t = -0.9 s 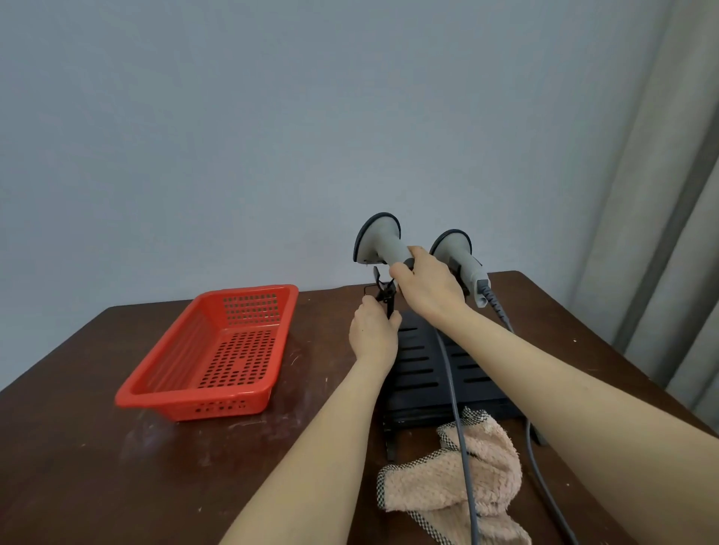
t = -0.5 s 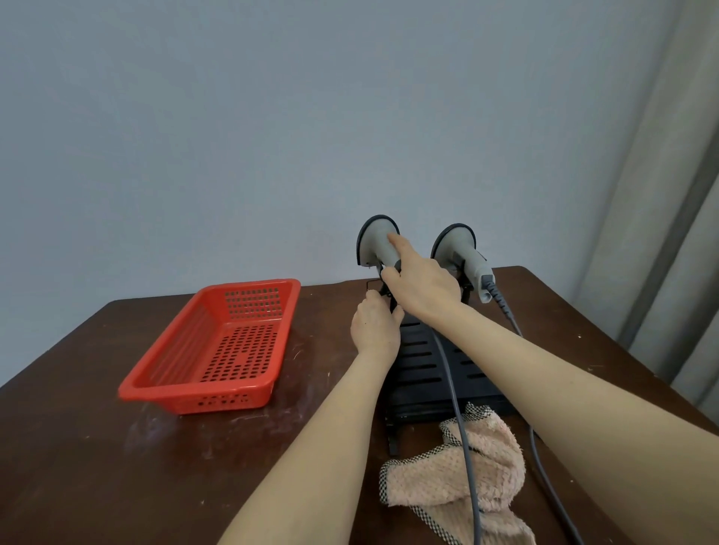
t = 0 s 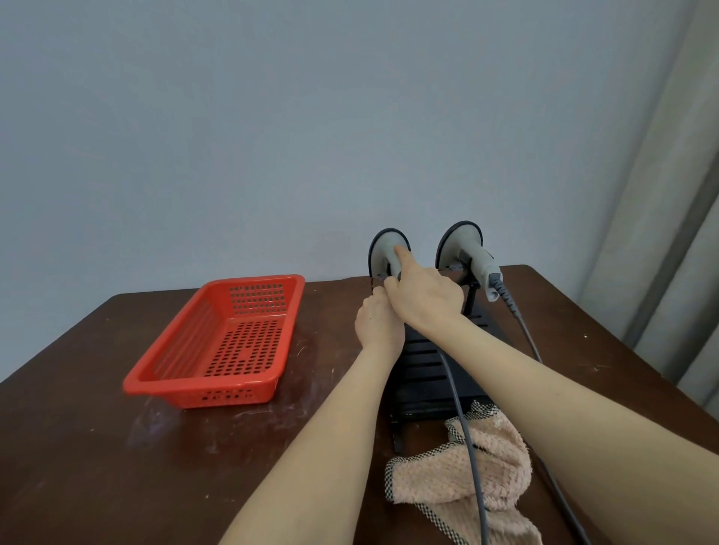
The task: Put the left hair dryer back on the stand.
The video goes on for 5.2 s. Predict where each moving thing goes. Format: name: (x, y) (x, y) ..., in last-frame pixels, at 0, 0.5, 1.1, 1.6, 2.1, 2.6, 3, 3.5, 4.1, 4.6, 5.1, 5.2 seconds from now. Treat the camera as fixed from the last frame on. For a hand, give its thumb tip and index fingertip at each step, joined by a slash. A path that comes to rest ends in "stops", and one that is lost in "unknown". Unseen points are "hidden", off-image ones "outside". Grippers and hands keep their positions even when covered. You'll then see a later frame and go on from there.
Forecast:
left hand: (386, 303)/(384, 299) (388, 301)/(383, 298) (382, 292)/(383, 284) (371, 268)/(378, 248) (369, 264)/(375, 247) (380, 270)/(399, 259) (375, 274)/(395, 267) (373, 265)/(383, 257) (374, 259)/(376, 245) (385, 260)/(392, 249) (385, 272)/(403, 268) (384, 269)/(394, 255)
right hand: (397, 273)/(396, 246) (397, 275)/(399, 252) (397, 274)/(408, 269) (401, 257)/(414, 265) (399, 255)/(414, 261) (400, 259)/(410, 266) (393, 258)/(402, 270) (405, 253)/(416, 266) (411, 254)/(417, 270) (407, 259)/(410, 279) (405, 264)/(405, 286) (402, 263)/(402, 288)

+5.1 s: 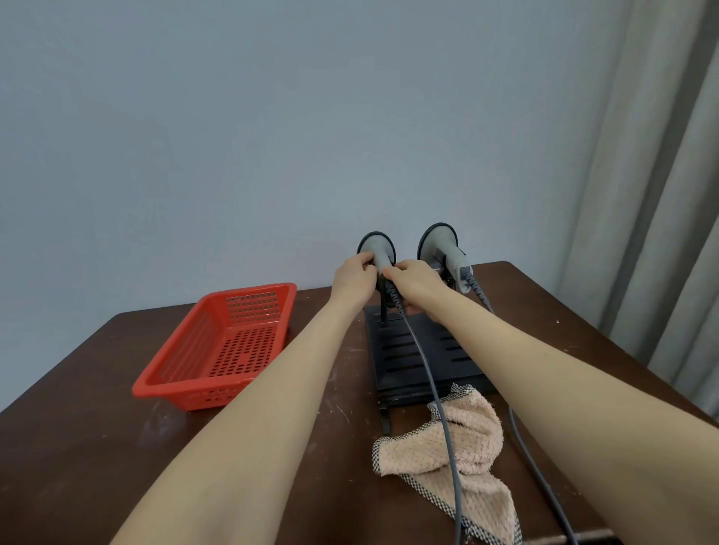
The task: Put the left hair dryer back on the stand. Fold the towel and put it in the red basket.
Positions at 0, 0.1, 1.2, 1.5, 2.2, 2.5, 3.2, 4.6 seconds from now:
grey corded hair dryer: (381, 257) (380, 257) (372, 259) (372, 259) (366, 261) (366, 261) (366, 261) hidden
peach towel with checkered trim: (453, 453) (453, 453) (453, 453) (453, 453) (453, 453) (453, 453) (464, 460) (427, 275)
left hand: (367, 272)/(384, 268) (365, 270)/(375, 257) (357, 261)/(359, 248) (356, 260)/(356, 248) (398, 259)/(400, 251) (439, 297)/(423, 320) (456, 345)/(461, 326) (419, 197)/(420, 200)
right hand: (384, 264)/(386, 284) (381, 263)/(384, 286) (386, 252)/(393, 270) (391, 257)/(398, 276) (416, 258)/(411, 288) (448, 318)/(436, 322) (468, 376)/(495, 384) (440, 271)/(444, 275)

